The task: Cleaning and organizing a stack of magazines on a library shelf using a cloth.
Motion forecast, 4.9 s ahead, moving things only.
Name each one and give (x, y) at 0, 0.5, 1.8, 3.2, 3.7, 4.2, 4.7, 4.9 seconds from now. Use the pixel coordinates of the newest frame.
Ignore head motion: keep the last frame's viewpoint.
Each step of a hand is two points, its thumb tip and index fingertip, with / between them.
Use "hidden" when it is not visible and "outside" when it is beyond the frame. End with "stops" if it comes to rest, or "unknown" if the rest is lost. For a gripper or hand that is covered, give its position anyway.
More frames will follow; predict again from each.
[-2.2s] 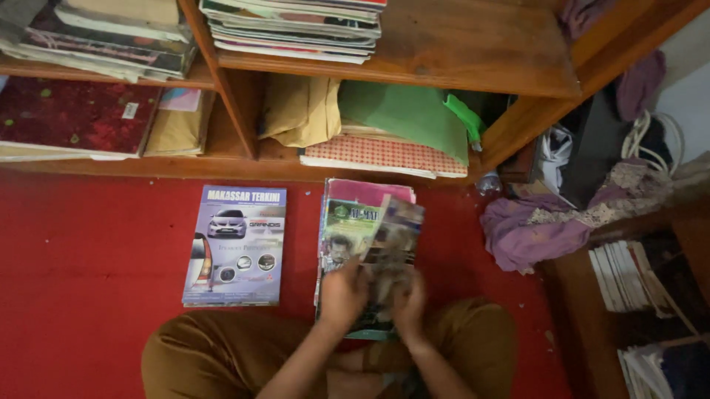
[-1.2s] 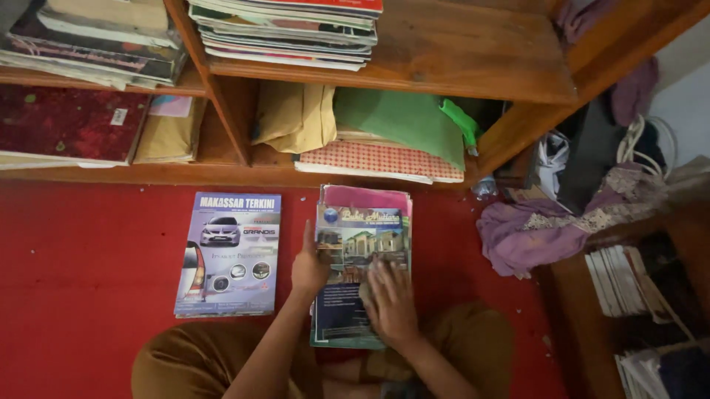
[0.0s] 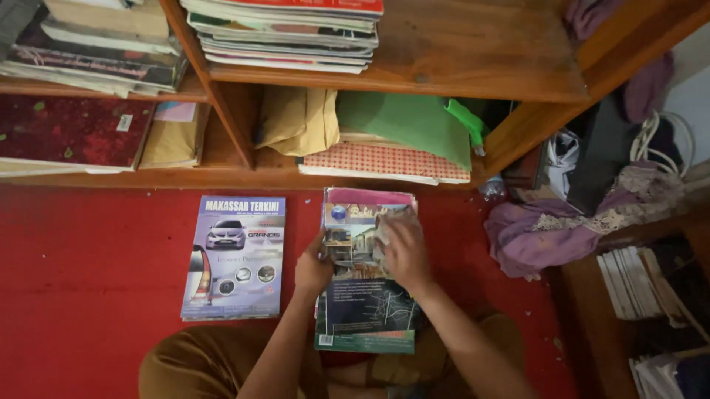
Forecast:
grey-beige cleaning cloth: (392, 226) (391, 226) (339, 297) (361, 252) (406, 269) (426, 291) (380, 311) (361, 335)
red and white Makassar Terkini magazine: (367, 267) (367, 266) (370, 268) (370, 268) (370, 268) (382, 260) (382, 257) (376, 265)
left hand: (330, 261)/(325, 233) (332, 260)/(324, 233) (327, 264)/(324, 230) (327, 253)/(324, 229) (325, 256)/(325, 229) (346, 260)/(337, 235) (361, 274)/(356, 247) (342, 270)/(338, 248)
right hand: (384, 238)/(379, 219) (378, 236)/(398, 211) (334, 308)/(341, 270) (345, 273)/(360, 240) (391, 278)/(416, 255) (418, 290)/(425, 278) (386, 336)/(391, 305) (374, 346)/(371, 318)

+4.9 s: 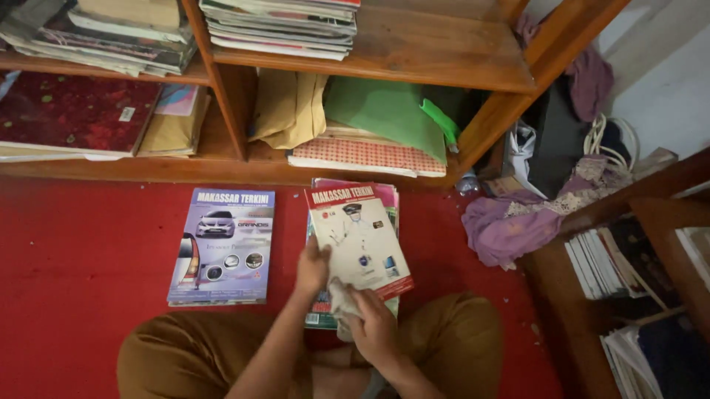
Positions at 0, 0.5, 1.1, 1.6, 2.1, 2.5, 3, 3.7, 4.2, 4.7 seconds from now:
grey-beige cleaning cloth: (343, 304) (362, 241) (335, 189) (379, 204) (337, 227) (341, 286) (330, 228) (369, 223) (338, 284) (350, 216)
red and white Makassar Terkini magazine: (358, 244) (347, 250) stops
left hand: (326, 251)/(323, 232) (316, 245)/(308, 221) (314, 246)/(306, 223) (315, 246)/(307, 223) (309, 242)/(307, 224) (311, 251)/(311, 231) stops
right hand: (356, 314)/(353, 288) (349, 262)/(362, 234) (326, 206)/(328, 179) (357, 216)/(368, 193) (328, 239)/(330, 220) (340, 312)/(342, 273) (320, 252)/(330, 219) (343, 236)/(366, 212) (326, 310)/(337, 269) (332, 236)/(346, 207)

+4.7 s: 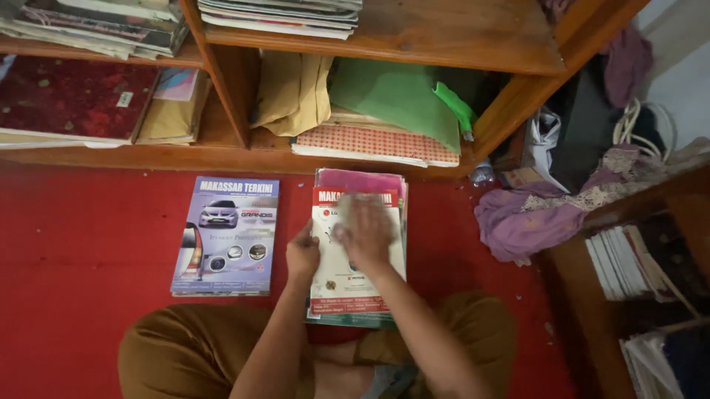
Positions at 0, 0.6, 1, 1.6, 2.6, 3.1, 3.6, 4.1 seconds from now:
grey-beige cleaning cloth: (357, 211) (359, 198) (381, 216) (370, 244) (404, 237) (380, 18) outside (289, 11)
red and white Makassar Terkini magazine: (355, 250) (355, 252) (358, 253) (353, 251) (336, 167) outside outside outside
left hand: (317, 241)/(312, 225) (318, 242)/(314, 225) (315, 240)/(311, 223) (329, 247)/(317, 237) (295, 209)/(288, 185) outside outside (258, 33)/outside
right hand: (338, 231)/(353, 200) (343, 216)/(352, 191) (368, 237)/(375, 207) (355, 268)/(371, 239) (399, 235)/(399, 219) (369, 7)/(375, 2) outside (306, 50)/outside

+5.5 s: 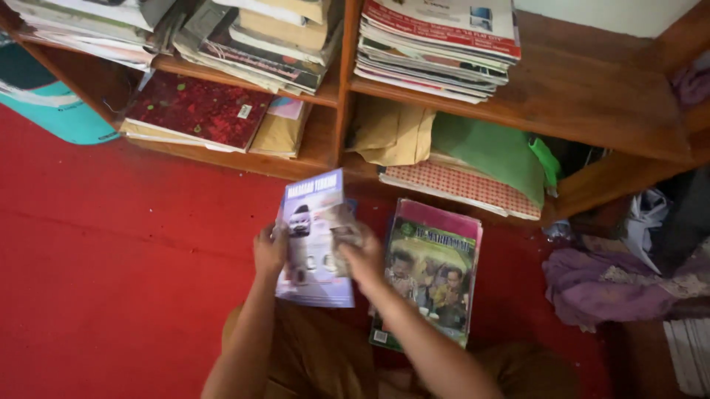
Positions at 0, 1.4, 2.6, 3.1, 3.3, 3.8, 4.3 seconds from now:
grey-beige cleaning cloth: (342, 227) (388, 231) (445, 254) (409, 243) (432, 275) (409, 248) (448, 275)
purple Makassar Terkini car magazine: (315, 238) (432, 284) (432, 282) (434, 283) (434, 284) (438, 289) (432, 283)
left hand: (290, 229)/(277, 227) (390, 282)/(386, 256) (391, 280)/(386, 255) (386, 277)/(382, 253) (387, 278)/(382, 254) (382, 267)/(383, 256) (389, 282)/(379, 257)
right hand: (333, 246)/(344, 224) (393, 247)/(393, 225) (426, 273)/(435, 255) (395, 265)/(405, 242) (413, 296)/(423, 269) (396, 268)/(407, 244) (425, 294)/(442, 269)

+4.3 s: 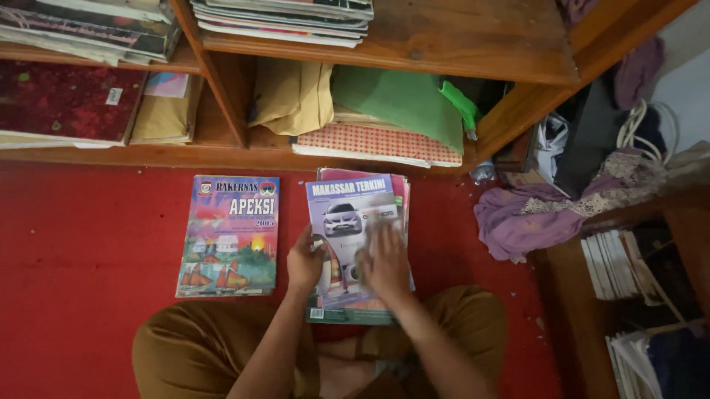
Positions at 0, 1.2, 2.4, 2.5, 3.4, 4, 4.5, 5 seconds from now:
grey-beige cleaning cloth: (377, 229) (330, 220) (380, 218) (382, 206) (383, 194) (366, 256) (369, 223) (367, 283)
purple Makassar Terkini car magazine: (358, 241) (357, 244) (356, 236) (359, 240) (358, 238) (355, 240) (355, 227) (359, 218)
left hand: (325, 249)/(311, 226) (302, 227)/(312, 228) (330, 249)/(316, 215) (331, 248)/(317, 215) (321, 241)/(316, 215) (322, 248)/(312, 219) (324, 247)/(309, 220) (337, 247)/(324, 225)
right hand: (358, 253)/(370, 225) (315, 229)/(322, 205) (363, 242)/(381, 217) (368, 217)/(390, 194) (370, 210)/(386, 186) (354, 283)/(364, 253) (358, 238)/(368, 213) (376, 260)/(378, 241)

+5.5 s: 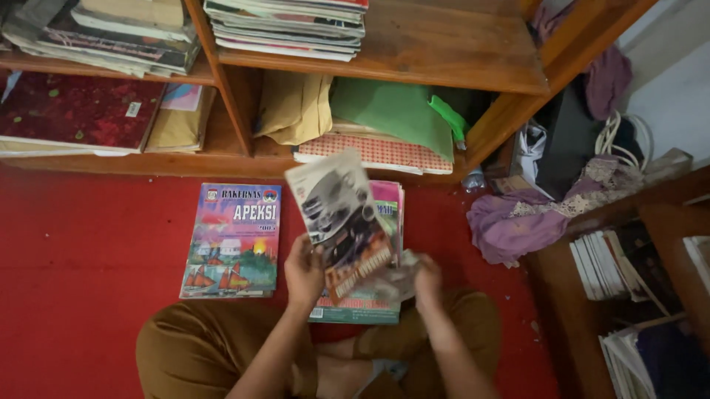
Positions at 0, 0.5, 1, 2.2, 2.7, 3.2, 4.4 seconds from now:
grey-beige cleaning cloth: (397, 279) hidden hidden (404, 293) (373, 184) (338, 63) (273, 211)
purple Makassar Terkini car magazine: (341, 225) (362, 265) (368, 245) (361, 207) (346, 104) outside outside
left hand: (321, 250)/(319, 236) (313, 260)/(320, 261) (327, 265)/(323, 253) (286, 210)/(263, 160) (289, 181)/(264, 153) outside (234, 219)/(211, 195)
right hand: (415, 260)/(408, 256) (396, 259)/(399, 260) (402, 249)/(402, 251) (397, 250)/(390, 247) (399, 193)/(399, 176) outside (276, 199)/(285, 184)

